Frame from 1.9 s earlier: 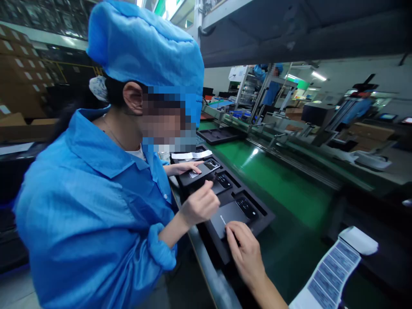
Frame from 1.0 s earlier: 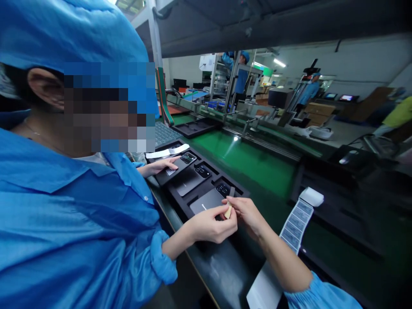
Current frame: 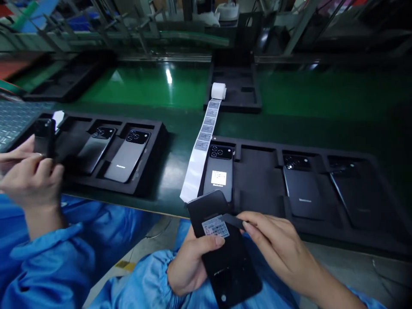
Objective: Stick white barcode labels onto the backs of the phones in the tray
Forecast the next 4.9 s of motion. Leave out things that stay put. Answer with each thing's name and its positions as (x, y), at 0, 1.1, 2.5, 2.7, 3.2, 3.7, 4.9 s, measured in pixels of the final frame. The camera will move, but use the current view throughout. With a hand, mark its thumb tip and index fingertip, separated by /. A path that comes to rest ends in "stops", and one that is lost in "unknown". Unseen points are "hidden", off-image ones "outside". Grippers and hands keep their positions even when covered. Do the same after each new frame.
black smartphone: (224, 249) (226, 252) (220, 243) (219, 241) (227, 241) (226, 237) (236, 247)
metal scraper with taped handle: (237, 223) (243, 222) (229, 231) (231, 239) (229, 233) (228, 226) hidden
left hand: (225, 240)/(225, 210) (230, 243)/(225, 216) (216, 214)/(216, 210) (216, 211)/(217, 208) (217, 217)/(217, 215) (233, 235)/(229, 216) (240, 244)/(234, 211)
right hand: (249, 224)/(237, 220) (248, 218)/(247, 226) (250, 243)/(235, 230) (257, 242)/(240, 232) (237, 221)/(223, 213) (240, 214)/(230, 218) (235, 208)/(232, 192)

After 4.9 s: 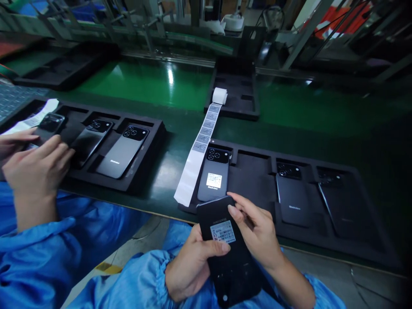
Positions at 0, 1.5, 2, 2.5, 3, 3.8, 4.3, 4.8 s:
black smartphone: (228, 250) (268, 173) (259, 190) stops
metal scraper with taped handle: hidden (291, 136) (261, 156) (246, 105) (242, 107) stops
roll of barcode labels with trailing strip: (203, 141) (203, 141) (203, 143) (204, 143) (204, 143) (225, 156) (227, 159) (225, 161)
barcode label: (200, 148) (200, 148) (202, 146) (202, 146) (202, 145) (225, 156) (228, 158) (225, 174)
barcode label: (203, 139) (203, 139) (206, 139) (206, 138) (206, 138) (224, 148) (226, 148) (224, 159)
left hand: (232, 247)/(228, 214) (177, 183)/(170, 168) (193, 186)/(181, 169) unknown
right hand: (229, 211)/(227, 195) (283, 143)/(281, 151) (264, 149)/(257, 149) (243, 109)/(246, 105) (253, 99)/(250, 99) (232, 162)/(235, 161) (237, 166)/(228, 162) (230, 169)/(225, 170)

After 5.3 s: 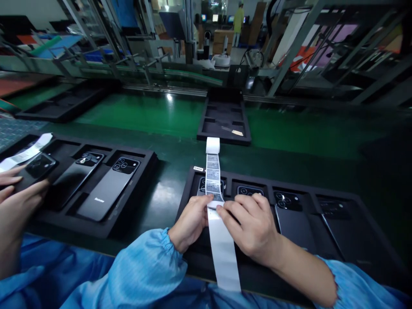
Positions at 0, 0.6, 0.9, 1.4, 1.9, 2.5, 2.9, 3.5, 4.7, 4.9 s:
roll of barcode labels with trailing strip: (214, 196) (217, 196) (214, 190) (212, 173) (210, 173) (218, 179) (225, 179) (224, 177) stops
barcode label: (216, 204) (303, 176) (241, 104) (213, 97) (273, 125) (334, 246) (310, 241) (307, 242) stops
barcode label: (214, 194) (217, 193) (214, 188) (207, 182) (210, 171) (219, 178) (224, 179) stops
left hand: (217, 194)/(218, 201) (223, 195)/(221, 191) (217, 199)/(215, 196) (212, 201)/(215, 182) (214, 203)/(201, 180) (212, 222)/(192, 195) (216, 230)/(192, 197) (213, 227)/(194, 202) (210, 228)/(189, 203) (211, 227)/(190, 203)
right hand: (228, 211)/(220, 209) (320, 185)/(321, 184) (230, 150)/(239, 115) (224, 126)/(214, 101) (286, 129)/(282, 125) (355, 258)/(348, 252) (313, 236)/(313, 238) (307, 235)/(309, 240) stops

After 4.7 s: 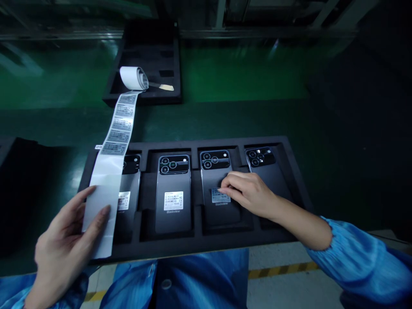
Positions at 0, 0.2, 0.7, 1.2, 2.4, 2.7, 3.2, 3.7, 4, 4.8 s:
right hand: (221, 188)/(224, 192) (221, 188)/(225, 192) (221, 187)/(225, 192) (221, 188)/(224, 192) (220, 201)/(224, 188) (219, 198)/(223, 185) (213, 206)/(207, 156) (215, 201)/(205, 157) (208, 189)/(207, 158) (216, 180)/(208, 162)

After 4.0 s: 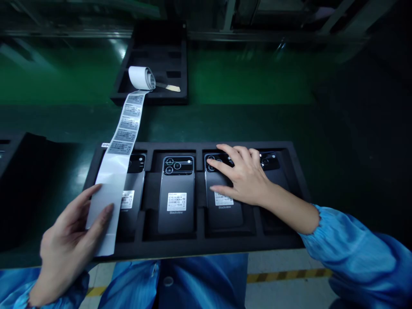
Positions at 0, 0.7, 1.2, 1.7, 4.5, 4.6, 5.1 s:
roll of barcode labels with trailing strip: (120, 149) (120, 148) (123, 153) (125, 148) (139, 145) stops
barcode label: (120, 149) (120, 147) (121, 145) (120, 144) (327, 178) (330, 179) (319, 177)
left hand: (113, 211)/(96, 187) (117, 210)/(96, 184) (130, 201)/(142, 190) (125, 206)/(142, 169) (224, 252)/(243, 228) (258, 273)/(282, 249) (275, 234)/(278, 204)
right hand: (212, 191)/(211, 161) (220, 183)/(212, 164) (200, 167)/(192, 167) (134, 149)/(124, 141) (325, 201)/(333, 186) (322, 202)/(330, 187) unknown

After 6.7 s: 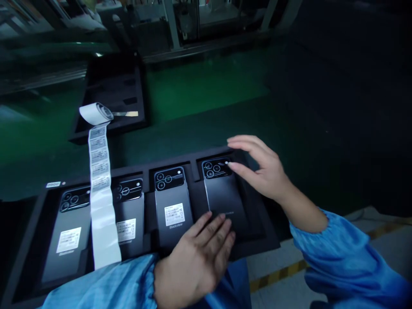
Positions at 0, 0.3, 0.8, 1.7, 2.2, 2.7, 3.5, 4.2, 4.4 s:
barcode label: (235, 193) (230, 199) (226, 204) (225, 205) (226, 205) (226, 205) (226, 206) (225, 203) (225, 202)
left hand: (229, 259)/(235, 232) (229, 260)/(229, 237) (229, 262)/(230, 243) stops
right hand: (230, 164)/(227, 146) (231, 189)/(234, 191) (225, 193)/(231, 198) (224, 194)/(230, 200) (225, 194)/(231, 200) (225, 194)/(230, 200) (224, 195)/(230, 200) (224, 193)/(230, 191) (221, 205)/(230, 189)

